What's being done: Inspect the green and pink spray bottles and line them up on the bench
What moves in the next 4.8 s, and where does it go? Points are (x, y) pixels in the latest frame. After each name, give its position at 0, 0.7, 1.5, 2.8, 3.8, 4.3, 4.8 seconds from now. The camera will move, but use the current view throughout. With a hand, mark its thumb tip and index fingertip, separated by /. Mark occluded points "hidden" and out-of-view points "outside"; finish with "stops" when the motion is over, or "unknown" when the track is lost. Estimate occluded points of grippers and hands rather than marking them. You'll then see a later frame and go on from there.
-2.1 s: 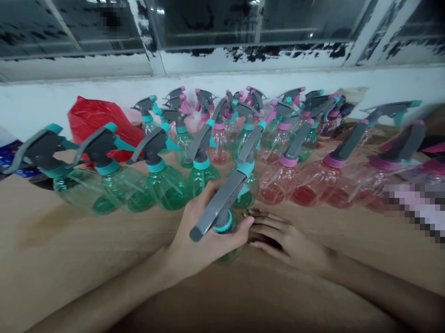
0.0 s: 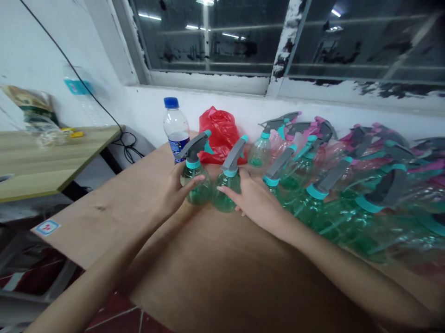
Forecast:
green spray bottle with grey and teal trigger: (229, 180) (233, 214) outside outside outside outside outside
left hand: (204, 175)/(200, 165) (187, 195)/(181, 176) outside outside outside outside outside
right hand: (222, 184)/(229, 171) (226, 230)/(238, 204) outside/(381, 280) (414, 309)/(388, 273) (417, 306)/(390, 277) stops

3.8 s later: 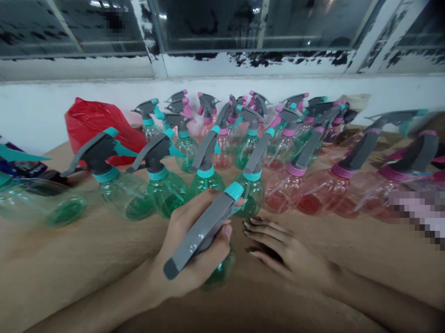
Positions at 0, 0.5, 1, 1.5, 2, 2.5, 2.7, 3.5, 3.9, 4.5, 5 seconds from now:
green spray bottle with grey and teal trigger: (211, 243) (211, 243) (210, 242) (208, 241) (211, 239) (211, 238) (212, 238) (211, 237) (210, 238) (211, 234) (211, 233)
left hand: (228, 227)/(236, 219) (227, 227)/(235, 221) (227, 231)/(244, 222) (226, 227)/(237, 218) (226, 224)/(241, 206) (227, 222)/(239, 207) (224, 220)/(239, 209) (230, 224)/(242, 213) (231, 220)/(237, 221) (228, 219)/(241, 203) (229, 219)/(238, 205)

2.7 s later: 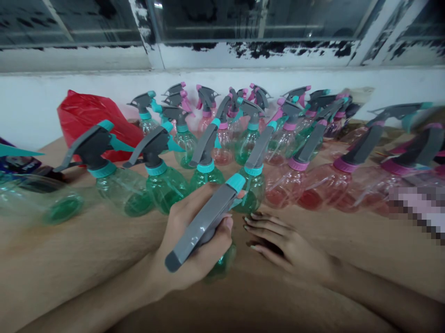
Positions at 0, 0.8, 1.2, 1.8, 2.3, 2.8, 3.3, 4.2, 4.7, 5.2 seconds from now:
left hand: (225, 215)/(240, 205) (230, 219)/(243, 208) (232, 216)/(238, 216) (229, 215)/(242, 199) (229, 215)/(239, 200) (231, 213)/(238, 198) (233, 212)/(237, 203) stops

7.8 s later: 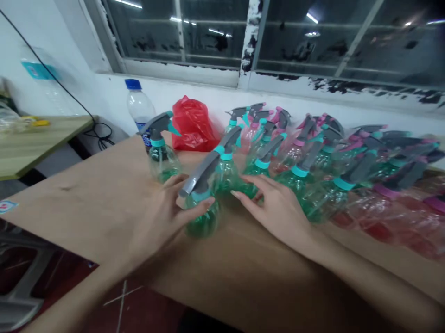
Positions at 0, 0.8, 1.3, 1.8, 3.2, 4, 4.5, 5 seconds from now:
green spray bottle with grey and teal trigger: (200, 200) (189, 164) (190, 159) (193, 152) stops
green spray bottle with grey and teal trigger: (226, 164) (223, 166) (222, 172) (235, 220) (325, 218) (324, 216) stops
left hand: (211, 198)/(204, 187) (196, 160)/(192, 154) (198, 160)/(193, 151) (229, 230)/(223, 187) (342, 213)/(357, 200) unknown
right hand: (239, 192)/(241, 179) (212, 169)/(226, 148) (208, 179)/(223, 161) (215, 255)/(229, 208) (329, 255)/(317, 233) (329, 255)/(314, 238) stops

